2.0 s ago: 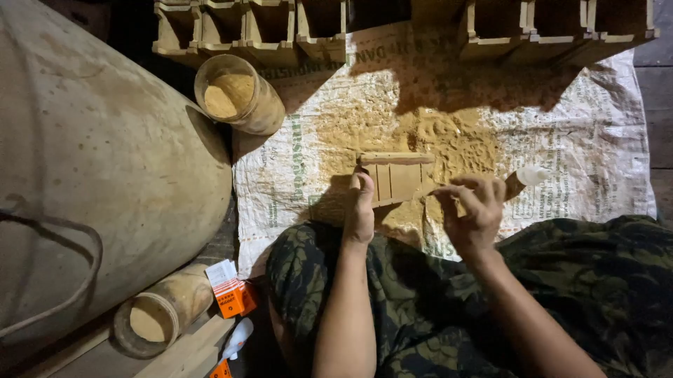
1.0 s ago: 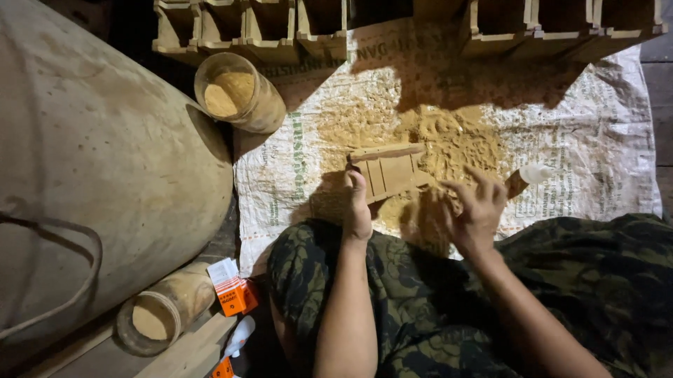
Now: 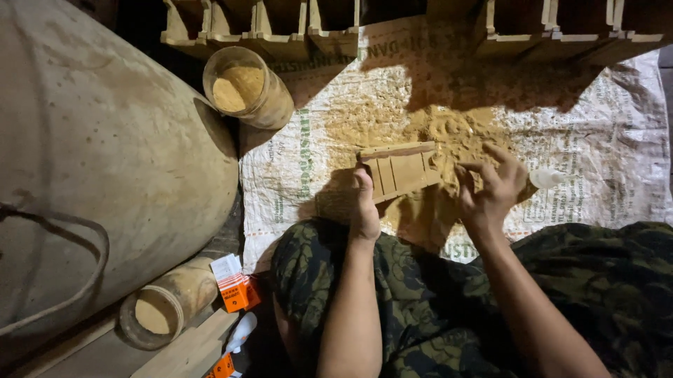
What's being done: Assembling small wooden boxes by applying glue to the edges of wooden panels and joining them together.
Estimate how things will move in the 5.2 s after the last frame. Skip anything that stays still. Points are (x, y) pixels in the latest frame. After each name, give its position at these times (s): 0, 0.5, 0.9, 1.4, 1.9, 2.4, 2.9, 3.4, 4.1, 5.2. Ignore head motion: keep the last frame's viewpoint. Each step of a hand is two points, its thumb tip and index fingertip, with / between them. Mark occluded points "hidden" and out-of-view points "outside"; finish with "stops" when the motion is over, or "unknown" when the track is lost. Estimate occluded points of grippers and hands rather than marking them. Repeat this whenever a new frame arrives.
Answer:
small grooved wooden box: (400, 171) (405, 172) (410, 175) (411, 175) (415, 174) (396, 168) (404, 170) (416, 177) stops
left hand: (356, 171)/(360, 150) (371, 169)/(372, 152) (370, 168)/(372, 153) (372, 165)/(379, 146) (371, 181)/(378, 164) (346, 181)/(356, 159) (351, 184)/(366, 165) (364, 174)/(378, 157) (368, 176)/(388, 157) (354, 183)/(372, 162)
right hand: (460, 166)/(466, 171) (406, 210)/(404, 192) (394, 215)/(399, 190) (404, 218)/(410, 192) (392, 229)/(391, 211) (452, 178)/(457, 155) (455, 182)/(458, 185) (392, 211)/(392, 197) (391, 220)/(387, 200) (408, 226)/(406, 213)

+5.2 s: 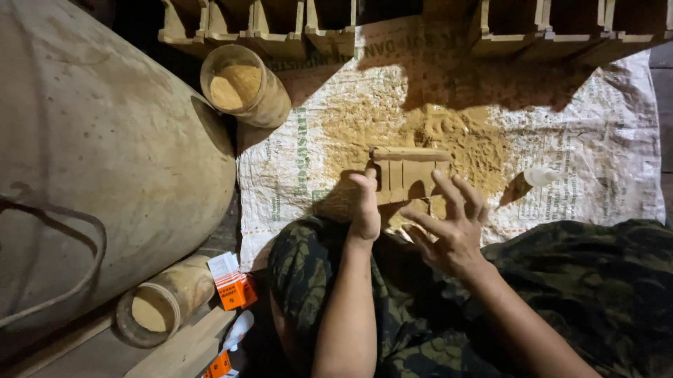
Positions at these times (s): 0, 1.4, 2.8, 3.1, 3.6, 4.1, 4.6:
left hand: (351, 182)/(369, 161) (355, 186)/(373, 169) (370, 170)/(388, 146) (364, 178)/(381, 156) (359, 182)/(375, 161) (370, 170)/(384, 148) (371, 167)/(388, 142)
right hand: (404, 224)/(403, 211) (437, 189)/(453, 170) (412, 200)/(457, 161) (424, 207)/(451, 162) (440, 195)/(452, 163) (429, 197)/(462, 158) (418, 206)/(467, 149)

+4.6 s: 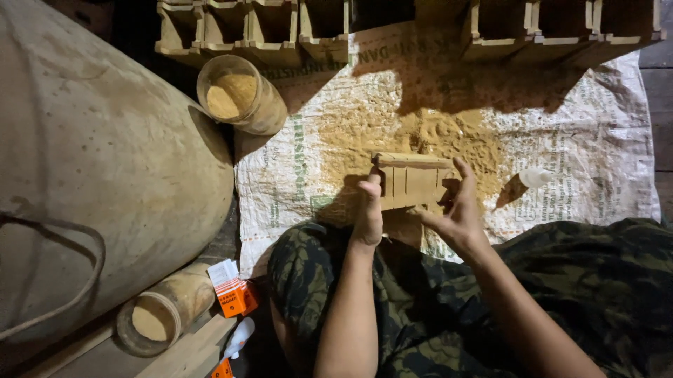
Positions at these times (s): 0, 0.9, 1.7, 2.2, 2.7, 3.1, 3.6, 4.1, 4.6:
left hand: (367, 172)/(385, 147) (351, 185)/(369, 160) (350, 180)/(370, 156) (355, 183)/(374, 164) (356, 180)/(376, 161) (356, 178)/(377, 154) (353, 178)/(374, 154) (354, 177)/(373, 153) (358, 176)/(379, 152)
right hand: (416, 209)/(463, 152) (432, 210)/(432, 201) (439, 204)/(441, 197) (445, 201)/(449, 188) (449, 199)/(456, 182) (452, 193)/(458, 179) (454, 186)/(452, 176) (450, 194)/(449, 189) (447, 198)/(451, 188)

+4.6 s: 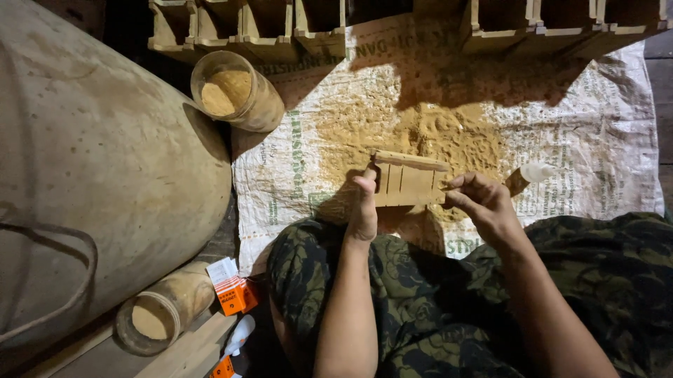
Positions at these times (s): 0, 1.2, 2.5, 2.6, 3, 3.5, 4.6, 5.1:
left hand: (356, 174)/(377, 148) (360, 178)/(381, 154) (360, 184)/(384, 150) (360, 185)/(384, 152) (371, 180)/(397, 147) (390, 184)/(402, 156) (369, 180)/(397, 158) (368, 181)/(398, 153)
right hand: (447, 196)/(451, 185) (456, 186)/(457, 172) (393, 216)/(392, 206) (391, 221)/(390, 206) (390, 221)/(388, 204) (399, 211)/(413, 162) (408, 195)/(427, 161) (413, 196)/(425, 159)

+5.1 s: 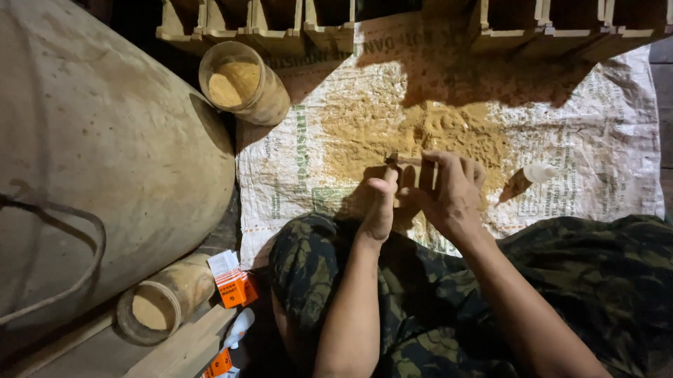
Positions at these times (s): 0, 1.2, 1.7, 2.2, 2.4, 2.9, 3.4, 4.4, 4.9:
small grooved wooden box: (422, 178) (414, 178) (416, 180) (425, 186) (427, 190) (429, 195) (434, 211) (428, 209) (427, 206)
left hand: (373, 179)/(402, 151) (369, 183)/(394, 149) (360, 188)/(381, 162) (373, 198)/(395, 172) (366, 195)/(386, 172) (372, 208)/(393, 181) (373, 222)/(396, 192) (362, 219)/(389, 187) (364, 217)/(384, 189)
right hand: (416, 195)/(430, 157) (425, 195)/(418, 193) (437, 214)/(421, 211) (449, 220)/(434, 207) (451, 232)/(436, 227) (454, 241)/(435, 239) (443, 248)/(471, 198) (497, 214)/(502, 202) (473, 228)/(480, 202)

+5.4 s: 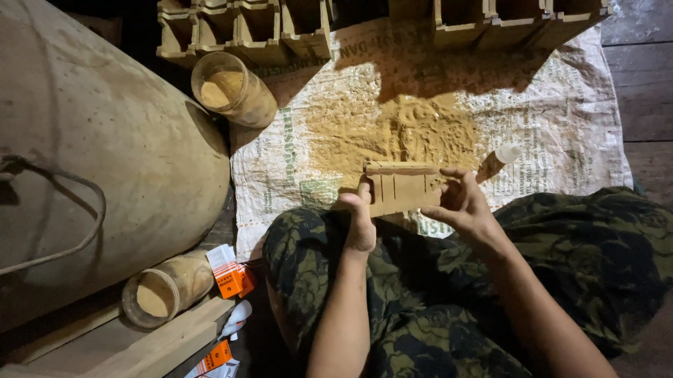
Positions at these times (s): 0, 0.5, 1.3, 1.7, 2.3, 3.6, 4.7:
small grooved wooden box: (403, 188) (393, 184) (395, 184) (400, 187) (401, 188) (392, 181) (393, 175)
small white glue bottle: (506, 154) (506, 154) (506, 154) (506, 154) (506, 154) (502, 161) (406, 218)
left hand: (342, 199)/(366, 174) (336, 200)/(355, 176) (335, 194)/(358, 170) (343, 200)/(365, 176) (344, 197)/(367, 173) (339, 191)/(376, 165) (332, 183)/(363, 156)
right hand: (419, 211)/(440, 169) (435, 198)/(435, 183) (430, 197)/(432, 191) (426, 199)/(430, 191) (434, 196)/(438, 180) (494, 153)/(502, 166) (409, 218)/(404, 211)

